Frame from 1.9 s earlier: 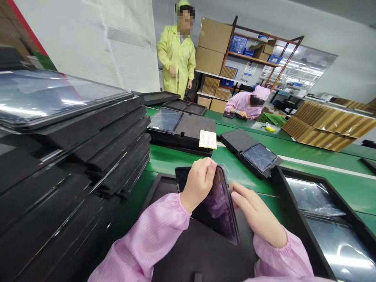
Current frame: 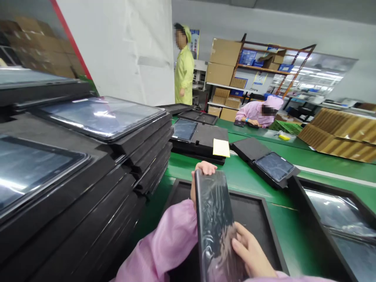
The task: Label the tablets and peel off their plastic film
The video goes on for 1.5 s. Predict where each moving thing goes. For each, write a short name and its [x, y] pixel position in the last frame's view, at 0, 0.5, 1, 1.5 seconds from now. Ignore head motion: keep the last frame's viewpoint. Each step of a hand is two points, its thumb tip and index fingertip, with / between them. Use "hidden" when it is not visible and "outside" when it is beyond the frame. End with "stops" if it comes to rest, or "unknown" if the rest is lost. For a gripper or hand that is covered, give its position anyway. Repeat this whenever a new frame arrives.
gray tablet: [215, 226] [227, 221] [227, 213] [226, 207]
clear plastic film: [215, 227] [227, 223] [174, 214] [190, 206]
left hand: [193, 166]/[208, 171] [218, 246]/[217, 225] [209, 237]/[212, 236] [212, 240]/[213, 230]
right hand: [233, 233]/[224, 220] [260, 227]/[256, 227] [187, 245]/outside [218, 268]/[210, 274]

